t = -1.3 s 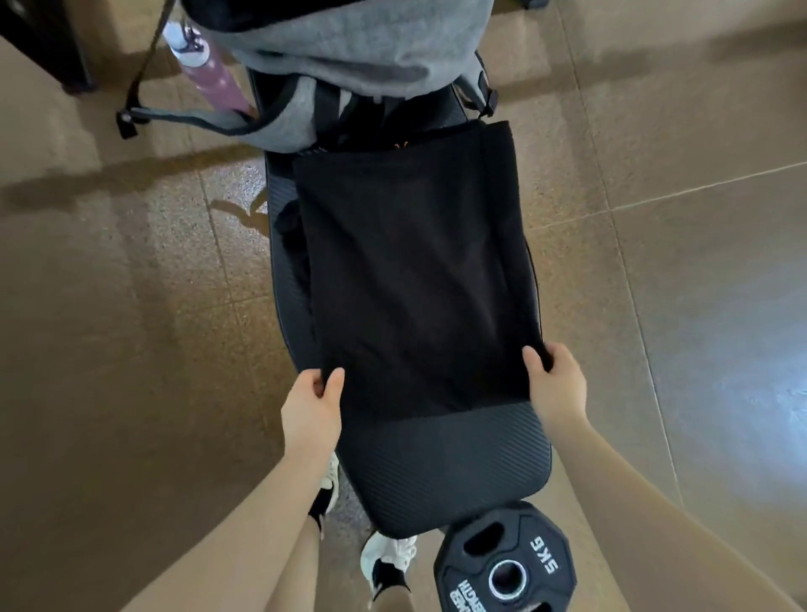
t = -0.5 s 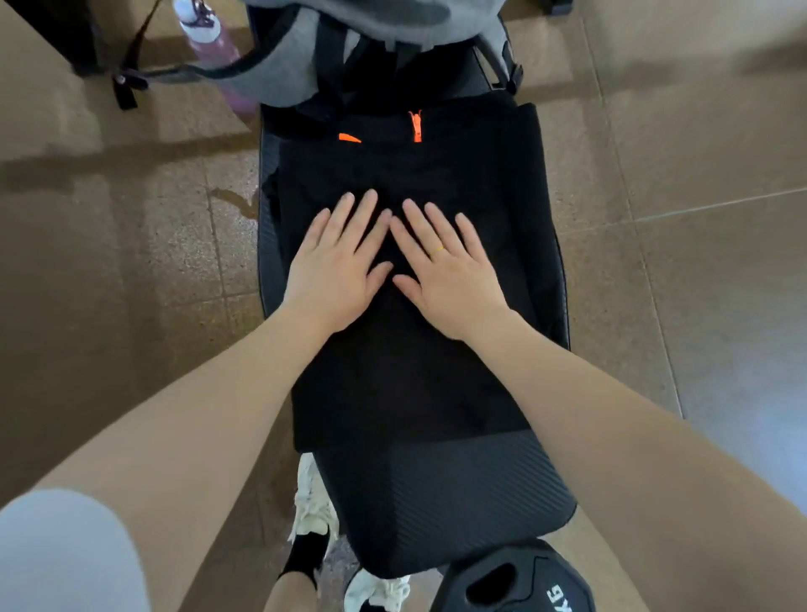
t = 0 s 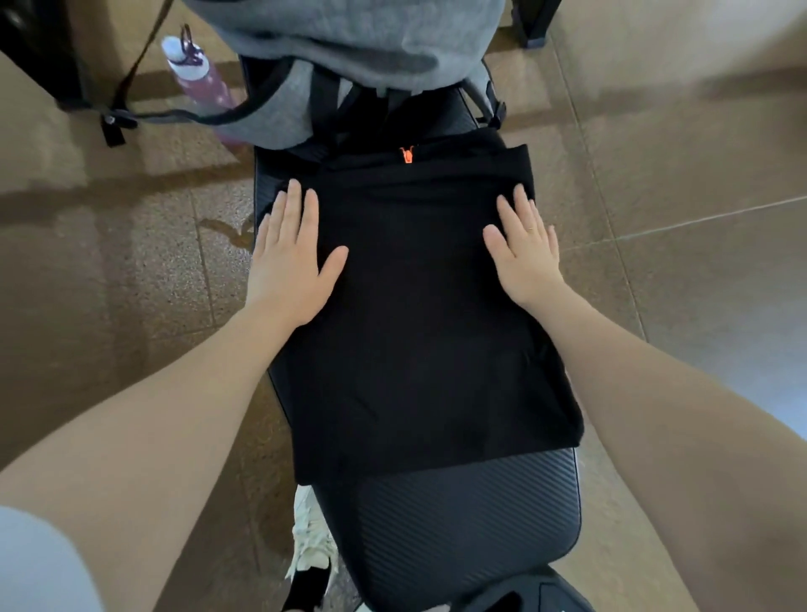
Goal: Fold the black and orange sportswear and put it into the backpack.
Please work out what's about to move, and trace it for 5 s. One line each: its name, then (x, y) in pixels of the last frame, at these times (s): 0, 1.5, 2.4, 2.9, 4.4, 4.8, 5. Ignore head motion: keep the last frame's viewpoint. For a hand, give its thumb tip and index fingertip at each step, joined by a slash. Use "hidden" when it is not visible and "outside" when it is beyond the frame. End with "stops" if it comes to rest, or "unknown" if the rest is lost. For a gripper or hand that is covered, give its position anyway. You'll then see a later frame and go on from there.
black sportswear with orange zipper: (416, 309) (440, 430) (429, 334) (409, 363) (411, 361) (399, 376) (413, 422)
left hand: (339, 242)/(306, 186) (311, 464)/(303, 413) (381, 406)/(372, 335) (272, 432)/(265, 428) (298, 409)/(277, 407) (274, 435)/(273, 430) (264, 470)/(237, 444)
right hand: (488, 227)/(503, 194) (596, 423)/(599, 415) (396, 387)/(408, 335) (403, 378)/(400, 352) (541, 418)/(569, 388) (513, 413)/(519, 417) (546, 451)/(567, 440)

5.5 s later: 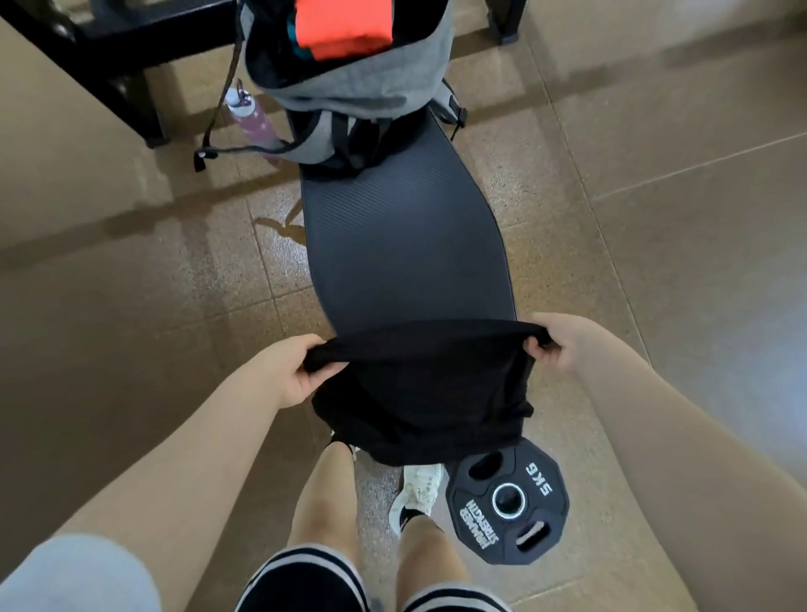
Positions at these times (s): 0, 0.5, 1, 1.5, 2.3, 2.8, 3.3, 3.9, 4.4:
black sportswear with orange zipper: (422, 385) (415, 281) (416, 274) (421, 273) (392, 240) (361, 260) (361, 265) (398, 248) (383, 148)
left hand: (330, 349)/(335, 348) (330, 226)/(325, 223) (340, 258)/(337, 265) (386, 275)/(379, 234) (388, 227)/(401, 220) (334, 224)/(324, 203) (352, 227)/(338, 219) (369, 225)/(377, 199) (326, 97)/(323, 92)
right hand: (521, 325)/(524, 329) (501, 234)/(507, 236) (494, 252)/(492, 253) (479, 277)/(507, 281) (387, 266)/(412, 221) (357, 258)/(373, 211) (353, 253)/(368, 202) (412, 224)/(426, 198) (378, 74)/(389, 27)

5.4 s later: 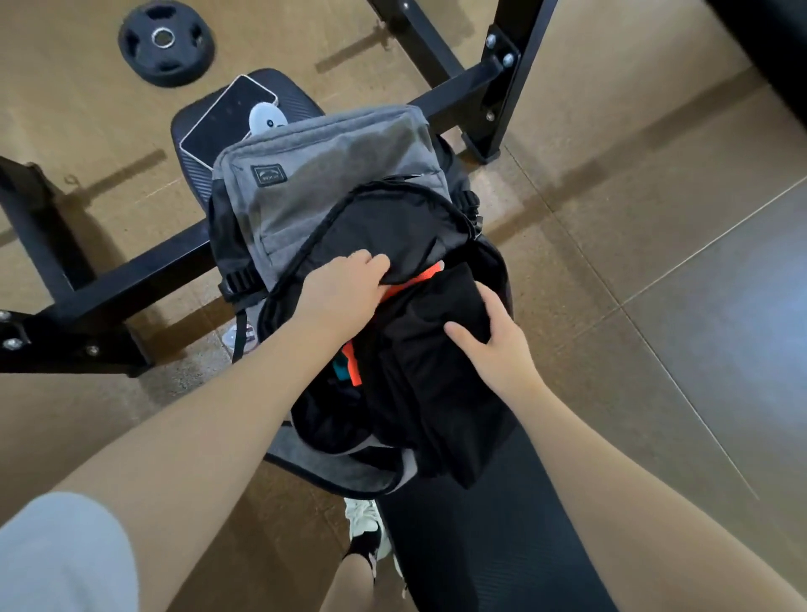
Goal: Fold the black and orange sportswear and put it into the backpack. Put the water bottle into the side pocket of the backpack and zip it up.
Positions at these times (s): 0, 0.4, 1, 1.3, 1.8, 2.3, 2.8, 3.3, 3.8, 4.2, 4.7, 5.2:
black sportswear with orange zipper: (426, 366) (400, 326) (459, 300) (449, 335) (449, 335) (449, 335) (449, 335) (449, 335) hidden hidden hidden hidden
gray and black backpack: (353, 271) (363, 262) (356, 272) (344, 264) (342, 266) (356, 273) (364, 284) (373, 290) (406, 333) (435, 380) (430, 368) (436, 362)
left hand: (390, 275)/(375, 260) (378, 226)/(364, 225) (388, 289)/(395, 276) (395, 295)/(383, 285) (427, 346)/(440, 297) (434, 360)/(441, 274) (463, 307)/(467, 288) (342, 282)/(309, 259) (327, 442)/(359, 411) (391, 467)/(417, 443) (402, 564)/(393, 525) outside/(471, 538)
right hand: (445, 321)/(462, 278) (411, 249)/(447, 231) (367, 317)/(388, 291) (485, 305)/(476, 288) (520, 358)/(518, 362) (505, 379)/(485, 371) (514, 315)/(517, 290) (480, 397)/(491, 390) (538, 513)/(492, 529) outside outside outside/(660, 583)

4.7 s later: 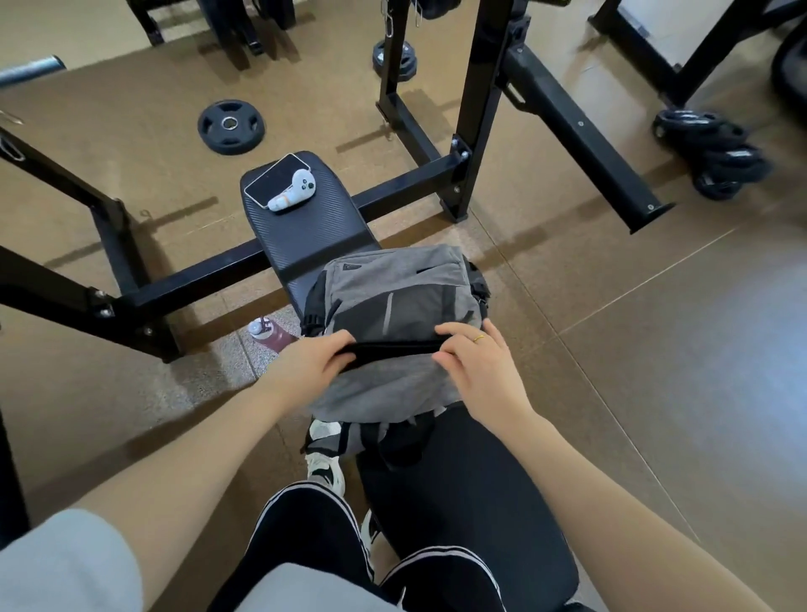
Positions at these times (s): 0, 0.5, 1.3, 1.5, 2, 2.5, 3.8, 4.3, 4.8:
gray and black backpack: (393, 341) (391, 340) (196, 502) (198, 491) (219, 403) (230, 391) (224, 422) (230, 424) (229, 449)
purple water bottle: (271, 336) (271, 336) (271, 336) (271, 336) (271, 336) (271, 336) (264, 335) (268, 335) (241, 351)
left hand: (353, 353)/(352, 348) (396, 356)/(384, 349) (178, 388)/(179, 377) (188, 414)/(189, 411) (182, 387)/(182, 399) (228, 360)/(211, 359) (247, 372)/(246, 360) (253, 374)/(244, 367) (244, 383)/(229, 393)
right hand: (436, 348)/(442, 365) (429, 349)/(443, 340) (234, 355)/(210, 348) (228, 389)/(219, 387) (221, 364)/(211, 359) (252, 345)/(247, 333) (253, 339)/(266, 307) (256, 336)/(267, 327) (230, 346)/(244, 325)

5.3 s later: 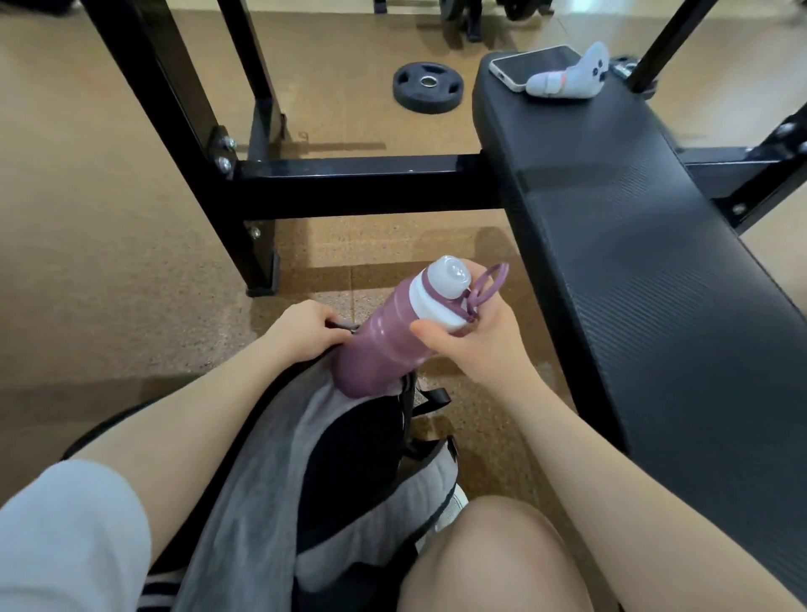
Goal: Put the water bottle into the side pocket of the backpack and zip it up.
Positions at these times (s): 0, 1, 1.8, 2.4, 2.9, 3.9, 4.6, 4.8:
gray and black backpack: (303, 480) (294, 427) (290, 444) (294, 460) (294, 449) (289, 462) (282, 469) (285, 476)
purple water bottle: (403, 328) (365, 318) (360, 340) (350, 357) (348, 351) (331, 362) (320, 364) (294, 346)
left hand: (352, 332)/(335, 341) (346, 340)/(359, 292) (358, 368)/(368, 320) (344, 385)/(351, 334) (339, 380)/(356, 323) (317, 394)/(338, 339) (317, 393)/(335, 326) (290, 381)/(295, 306)
right hand: (412, 325)/(433, 269) (417, 300)/(404, 295) (379, 333)/(387, 338) (404, 342)/(383, 332) (410, 360)/(397, 355) (392, 374)/(389, 370) (394, 364)/(392, 376) (387, 369)/(365, 369)

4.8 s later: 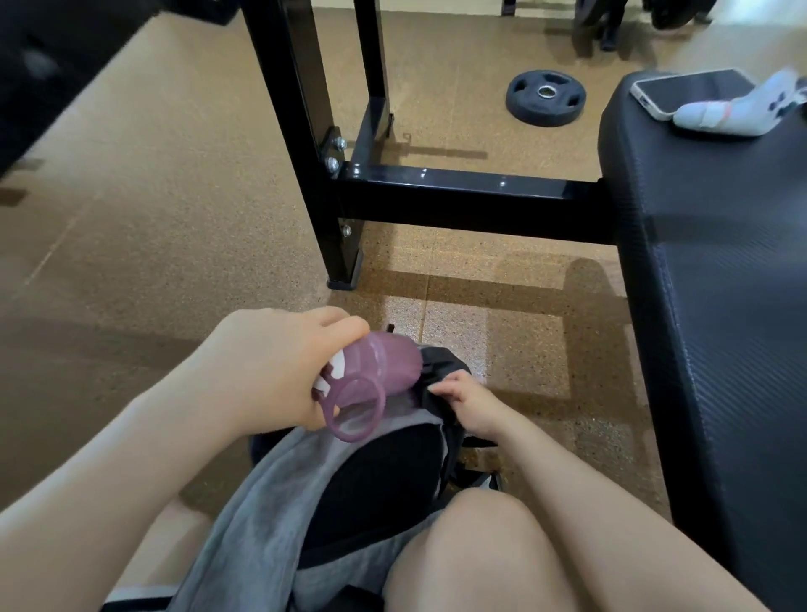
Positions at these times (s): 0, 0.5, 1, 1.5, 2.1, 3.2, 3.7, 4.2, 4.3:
gray and black backpack: (334, 492) (312, 496) (332, 484) (325, 503) (346, 498) (363, 478) (329, 486) (339, 492) (330, 499)
purple water bottle: (368, 370) (377, 393) (399, 398) (389, 406) (418, 404) (446, 398) (456, 375) (469, 369) (462, 376)
left hand: (358, 406)/(377, 328) (374, 419)/(391, 340) (398, 419)/(419, 350) (373, 424)/(399, 358) (361, 475)/(406, 403) (429, 418)/(465, 340) (447, 387)/(443, 330) (414, 383)/(413, 399) (421, 373)/(416, 393)
right hand: (449, 396)/(426, 389) (460, 374)/(457, 380) (469, 369)/(461, 368) (443, 390)/(457, 379) (465, 379)/(468, 389) (489, 380)/(488, 371) (427, 404)/(422, 319) (454, 391)/(470, 324) (445, 404)/(456, 346)

